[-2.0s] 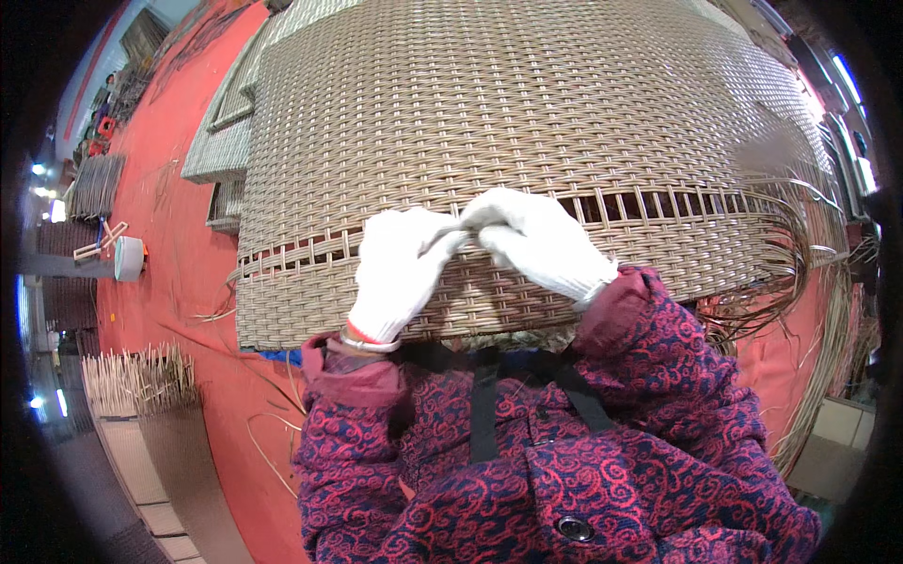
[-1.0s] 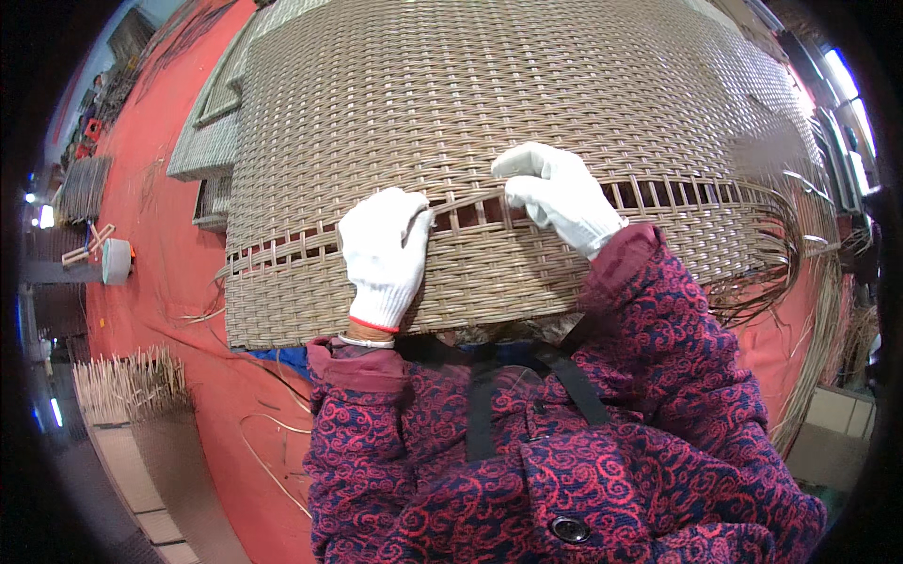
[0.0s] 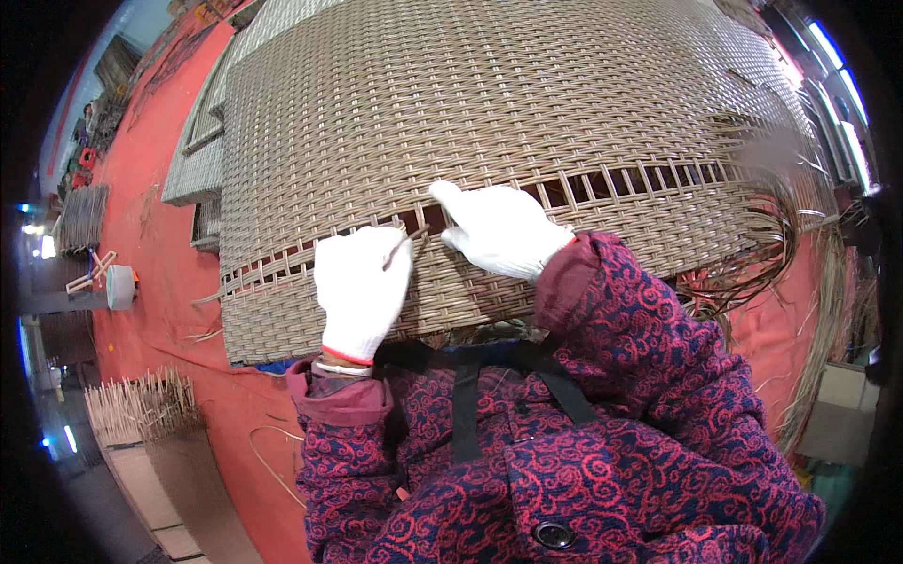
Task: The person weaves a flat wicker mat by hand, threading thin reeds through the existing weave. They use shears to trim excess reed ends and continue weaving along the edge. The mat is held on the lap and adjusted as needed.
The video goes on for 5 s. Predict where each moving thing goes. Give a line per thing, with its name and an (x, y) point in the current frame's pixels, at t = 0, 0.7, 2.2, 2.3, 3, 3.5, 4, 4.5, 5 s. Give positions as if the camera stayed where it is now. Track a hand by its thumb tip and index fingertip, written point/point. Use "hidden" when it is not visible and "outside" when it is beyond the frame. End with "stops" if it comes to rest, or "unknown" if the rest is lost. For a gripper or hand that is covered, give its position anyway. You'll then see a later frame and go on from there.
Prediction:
thin brown weaving reeds: (412, 237) (438, 221) (476, 207) (475, 204) (493, 192) (461, 214) (607, 190) (697, 196) (481, 302)
left hand: (404, 237)/(399, 241) (434, 225)/(423, 229) (471, 214)/(458, 217) (475, 209)/(461, 211) (457, 198)/(452, 189) (435, 204)/(430, 197) (415, 206)/(410, 194) (617, 199)/(610, 199) (425, 298)/(417, 295)
right hand: (446, 234)/(438, 194) (436, 232)/(411, 175) (478, 220)/(452, 167) (482, 220)/(456, 171) (527, 179)/(508, 170) (484, 243)/(486, 230) (751, 180)/(751, 186) (846, 169)/(834, 145) (542, 255)/(537, 256)

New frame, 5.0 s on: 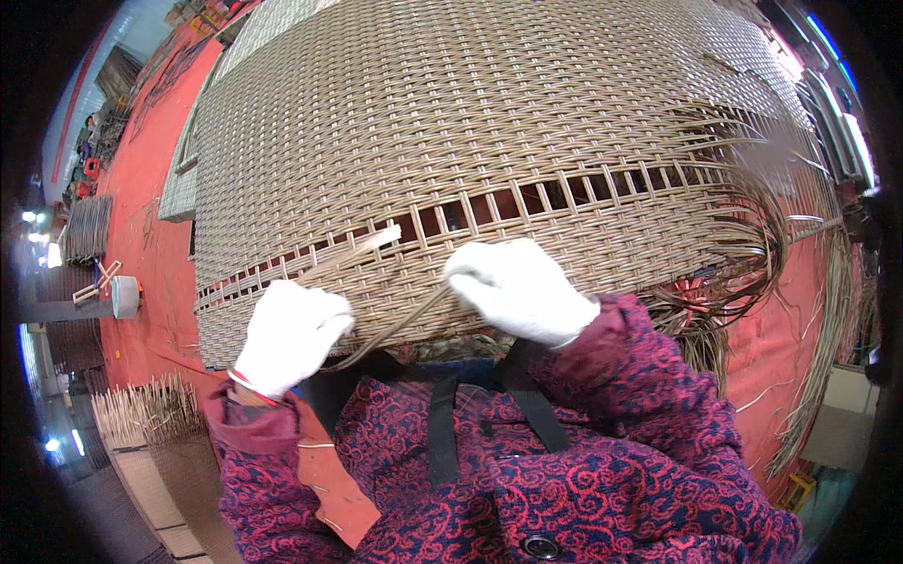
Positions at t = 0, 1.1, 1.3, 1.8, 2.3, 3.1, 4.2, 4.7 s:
thin brown weaving reeds: (395, 327) (310, 190) (337, 217) (341, 220) (368, 183) (365, 145) (396, 185) (401, 190)
left hand: (347, 322)/(344, 318) (441, 250)/(429, 255) (419, 238)/(414, 241) (428, 233)/(418, 232) (516, 217)/(525, 194) (472, 214)/(461, 219) (511, 215)/(499, 221) (520, 207)/(521, 198)
right hand: (451, 281)/(452, 280) (451, 231)/(424, 176) (455, 229)/(424, 183) (460, 214)/(437, 182) (559, 202)/(545, 174) (488, 222)/(499, 210) (521, 227)/(546, 198) (539, 189)/(546, 179)

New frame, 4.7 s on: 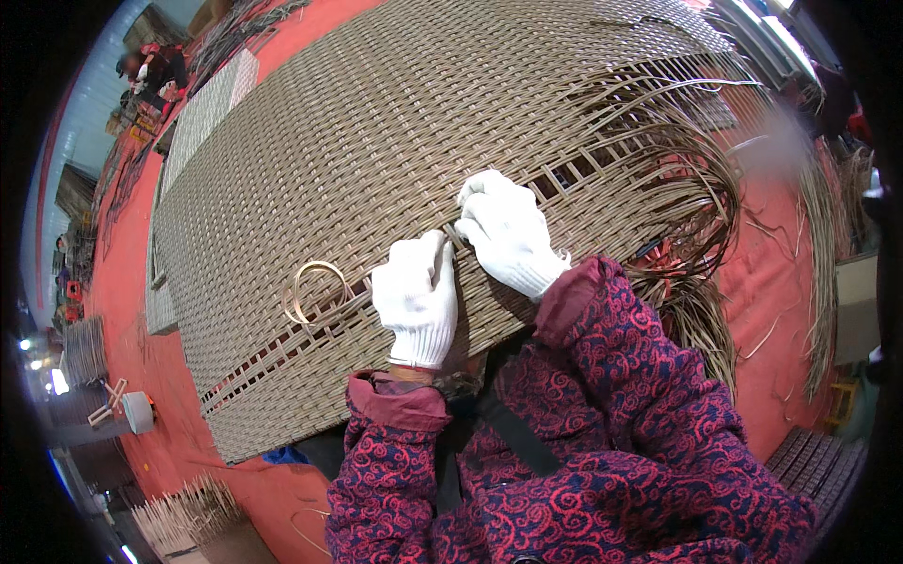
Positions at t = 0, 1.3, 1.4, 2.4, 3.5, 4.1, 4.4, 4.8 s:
thin brown weaving reeds: (332, 271) (365, 281) (365, 281) (371, 284) (419, 263) (424, 264) (431, 258) (438, 257)
left hand: (444, 251)/(442, 242) (480, 226)/(468, 236) (483, 226)/(471, 231) (497, 212)/(484, 221) (328, 298)/(332, 267) (332, 312)/(344, 302) (368, 367)/(342, 358) (331, 317)/(331, 298)
right hand: (457, 227)/(461, 214) (489, 208)/(497, 204) (491, 203)/(497, 199) (524, 219)/(536, 195) (583, 151)/(586, 148) (583, 149)/(586, 152) (589, 136)/(590, 136) (605, 130)/(607, 131)

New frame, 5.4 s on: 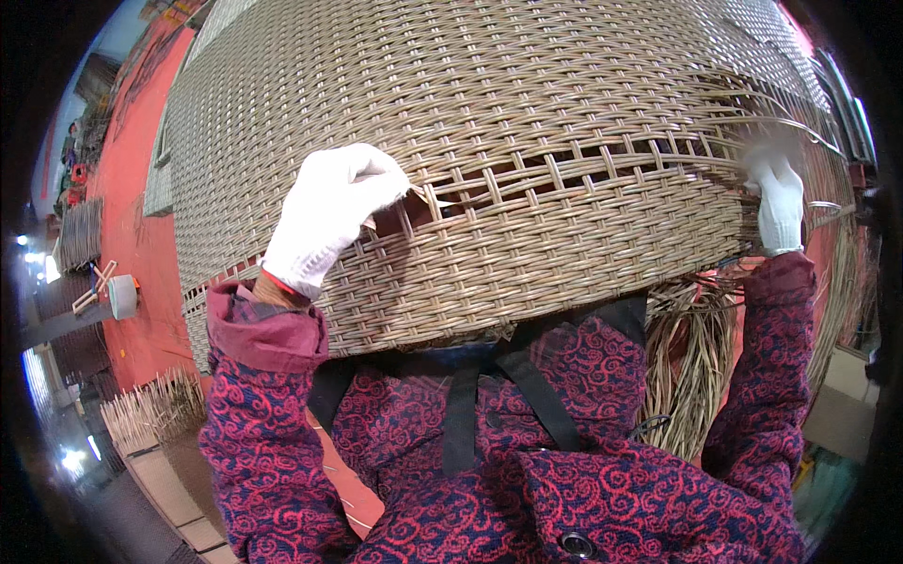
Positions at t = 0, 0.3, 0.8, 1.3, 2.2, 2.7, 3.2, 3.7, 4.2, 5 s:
thin brown weaving reeds: (522, 180) (514, 179) (505, 181) (508, 178) (511, 177) (514, 175) (513, 176) (513, 176) (523, 173) (707, 138)
left hand: (398, 184)/(395, 186) (370, 214)/(376, 222) (318, 181)/(319, 168) (368, 219)/(346, 201) (377, 196)/(371, 172) (375, 201)/(365, 169) (376, 265)/(372, 261) (408, 244)/(412, 214) (409, 201)/(390, 209) (681, 139)/(685, 125)
right hand: (752, 152)/(748, 150) (740, 149)/(740, 144) (737, 146)/(740, 138) (733, 142)/(737, 137) (732, 140)/(739, 138) (732, 142)/(739, 136) (733, 142)/(739, 140) (732, 141)/(737, 143) (732, 137)/(733, 138) (729, 137)/(726, 139)

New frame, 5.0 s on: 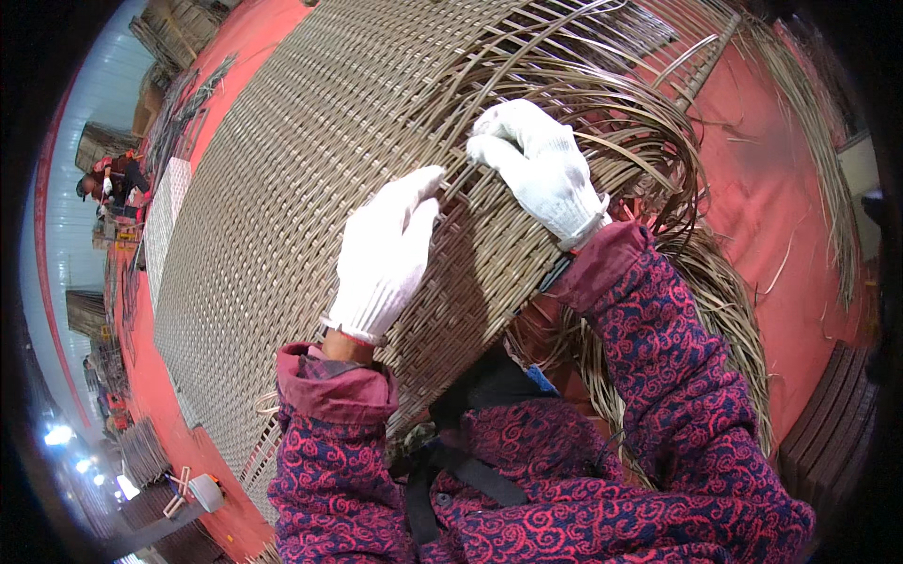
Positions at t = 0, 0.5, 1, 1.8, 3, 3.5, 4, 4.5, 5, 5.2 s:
woven wicker mat: (310, 190) (310, 190) (310, 190) (310, 190) (310, 190) (310, 190) (310, 190) (310, 190) (283, 318) (296, 304)
thin brown weaving reeds: (459, 169) (434, 195) (429, 219) (448, 182) (460, 158) (475, 158) (395, 278) (399, 300) (381, 301) (379, 298)
left hand: (430, 201)/(436, 176) (407, 220)/(414, 235) (429, 237)/(413, 251) (427, 230)/(417, 214) (463, 168)/(451, 184) (466, 220)/(456, 195) (403, 388)/(394, 367) (333, 500)/(334, 491) (292, 465)/(308, 435) (288, 463)/(302, 434)
right hand: (473, 148)/(481, 145) (454, 187)/(457, 169) (436, 248)/(453, 203) (468, 142)/(476, 136) (474, 182)/(481, 161) (479, 128)/(491, 112) (477, 144)/(480, 145) (526, 129)/(521, 123) (496, 169)/(505, 171) (506, 179)/(516, 178)

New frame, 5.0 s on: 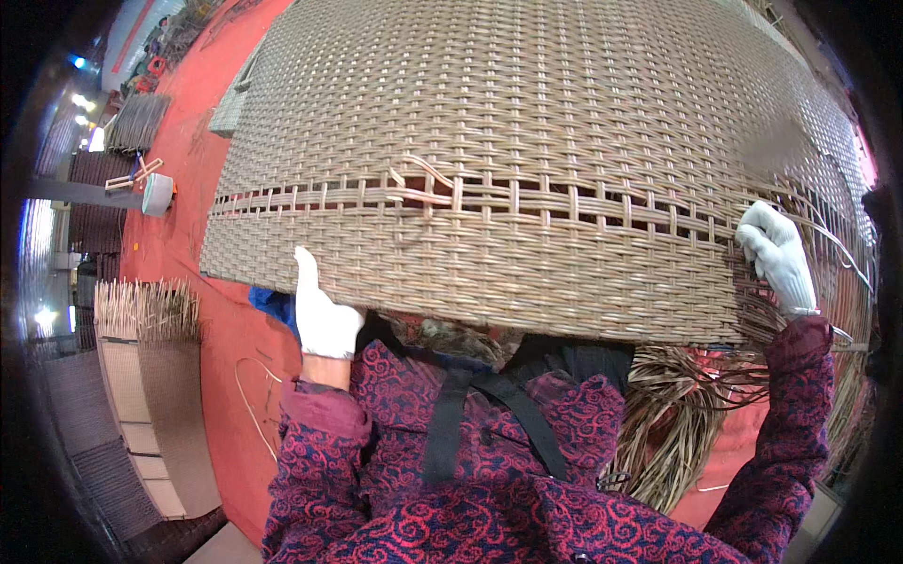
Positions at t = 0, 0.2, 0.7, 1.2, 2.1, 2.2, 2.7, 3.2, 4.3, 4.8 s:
woven wicker mat: (494, 120) (519, 124) (533, 129) (600, 130) (595, 125) (593, 128) (477, 108) (513, 118) (603, 125) (486, 121)
thin brown weaving reeds: (557, 203) (568, 201) (612, 217) (637, 236) (657, 237) (657, 237) (572, 220) hidden (678, 243) (580, 224)
left hand: (295, 249)/(335, 236) (288, 243)/(325, 229) (283, 248)/(317, 238) (285, 248)/(316, 247) (289, 256)/(320, 248) (289, 257)/(321, 249) (308, 261)/(340, 245) (320, 261)/(324, 254) (284, 259)/(316, 251) (303, 265)/(335, 249)
right hand: (743, 234)/(745, 241) (741, 246)/(744, 252) (805, 299)/(810, 297) (863, 358)/(869, 334) (759, 263)/(766, 257) (768, 271)/(777, 270) (746, 279)/(763, 280) unknown

